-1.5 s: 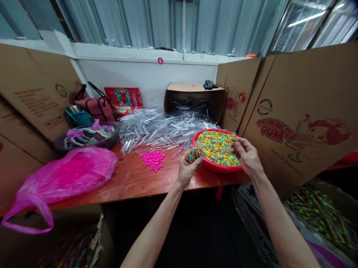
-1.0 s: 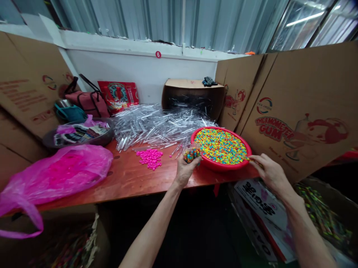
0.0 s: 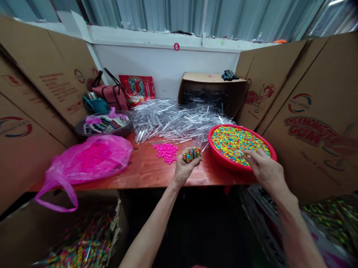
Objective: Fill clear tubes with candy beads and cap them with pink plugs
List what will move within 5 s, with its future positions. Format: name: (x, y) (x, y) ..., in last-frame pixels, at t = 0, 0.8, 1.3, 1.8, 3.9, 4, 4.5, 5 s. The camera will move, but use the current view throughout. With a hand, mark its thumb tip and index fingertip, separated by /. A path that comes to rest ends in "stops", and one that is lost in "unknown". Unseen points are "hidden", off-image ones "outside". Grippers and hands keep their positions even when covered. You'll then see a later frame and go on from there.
bundle of candy-filled tubes: (191, 155) (197, 156) (195, 157) (200, 159) (163, 163) stops
small bunch of candy tubes: (246, 155) (237, 155) (260, 168) (231, 161) hidden hidden hidden hidden
left hand: (202, 157)/(197, 151) (209, 159)/(204, 154) (205, 159)/(202, 154) (211, 162)/(206, 158) (171, 164)/(170, 163) stops
right hand: (244, 157)/(241, 155) (240, 154)/(232, 151) (262, 170)/(260, 169) (232, 160)/(229, 159) (196, 142)/(195, 142) (195, 141)/(193, 141) (170, 148)/(172, 148) (166, 153)/(165, 151)

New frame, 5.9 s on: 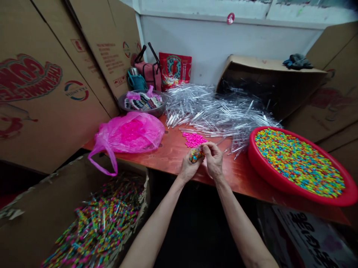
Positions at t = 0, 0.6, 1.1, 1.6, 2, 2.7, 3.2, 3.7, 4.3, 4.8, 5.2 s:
bundle of candy-filled tubes: (195, 156) (194, 154) (194, 154) (193, 154) (182, 150) (174, 150) (181, 151) (186, 152) (186, 152) (186, 151) (182, 152)
left hand: (205, 158)/(201, 151) (202, 156)/(201, 154) (203, 156)/(201, 154) (202, 155)/(200, 153) (191, 150)/(189, 149) (181, 149)/(179, 147) (190, 150)/(187, 150) (194, 152)/(192, 152) (193, 152)/(191, 148) (194, 152)/(191, 149) (193, 151)/(189, 150)
right hand: (204, 147)/(202, 147) (211, 142)/(209, 141) (208, 145)/(207, 141) (207, 146)/(206, 144) (201, 144)/(199, 144) (169, 93)/(168, 91) (216, 148)/(216, 150) (205, 141)/(204, 140) (194, 145)/(192, 140) (194, 144)/(193, 141) (213, 144)/(211, 143)

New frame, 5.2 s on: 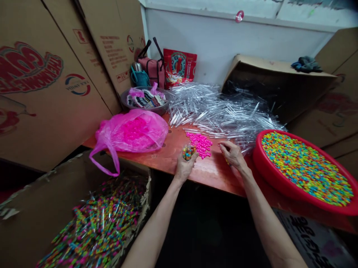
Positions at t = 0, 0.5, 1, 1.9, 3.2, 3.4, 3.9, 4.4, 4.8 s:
candy-filled tube: hidden hidden hidden (211, 152) (227, 157) stops
candy-filled tube: hidden hidden hidden hidden (196, 149) (200, 155) (212, 153) (221, 158) (229, 163)
right hand: (219, 145)/(217, 144) (208, 142)/(206, 140) (202, 141)/(201, 141) (209, 153)/(208, 152) (197, 147)/(197, 143) (206, 143)/(204, 142) (209, 154)/(209, 157) (195, 138)/(194, 138) (196, 146)/(197, 142)

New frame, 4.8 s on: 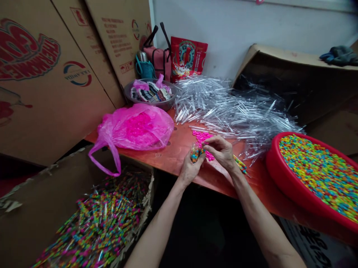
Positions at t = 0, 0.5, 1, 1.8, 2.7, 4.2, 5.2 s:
candy-filled tube: hidden (202, 151) (209, 155) hidden hidden hidden hidden
right hand: (204, 147)/(205, 143) (205, 148)/(204, 144) (213, 143)/(213, 143) (214, 140)/(213, 142) (208, 142)/(209, 143) (213, 144)/(212, 146) (207, 136)/(205, 139)

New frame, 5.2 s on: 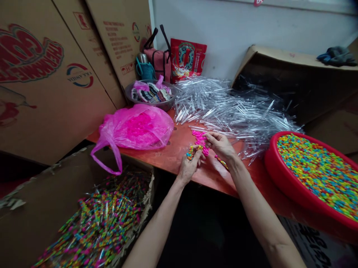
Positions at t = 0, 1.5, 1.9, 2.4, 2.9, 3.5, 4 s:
right hand: (205, 136)/(204, 139) (205, 158)/(203, 160) (205, 140)/(203, 140) (200, 146)/(199, 143) (222, 143)/(220, 144) (207, 143)/(206, 143) (206, 142)/(204, 141)

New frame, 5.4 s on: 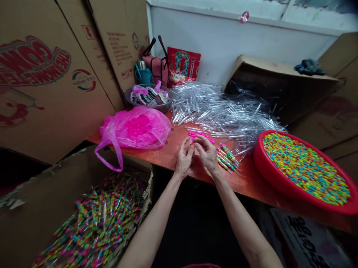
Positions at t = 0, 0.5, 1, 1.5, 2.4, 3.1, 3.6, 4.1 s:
bunch of pink-capped candy tubes: (227, 159) (221, 162) (202, 164) (77, 207) hidden hidden hidden hidden
bunch of empty clear tubes: hidden hidden hidden hidden (234, 137) (226, 135) (225, 142) (224, 143)
left hand: (195, 146)/(190, 140) (215, 155)/(216, 161) (202, 154)/(205, 153) (101, 178)/(82, 182) (251, 161)/(255, 142) (234, 140)/(232, 135) (228, 146)/(228, 135) (213, 147)/(216, 144)
right hand: (198, 143)/(197, 136) (220, 149)/(222, 152) (200, 152)/(198, 156) unknown

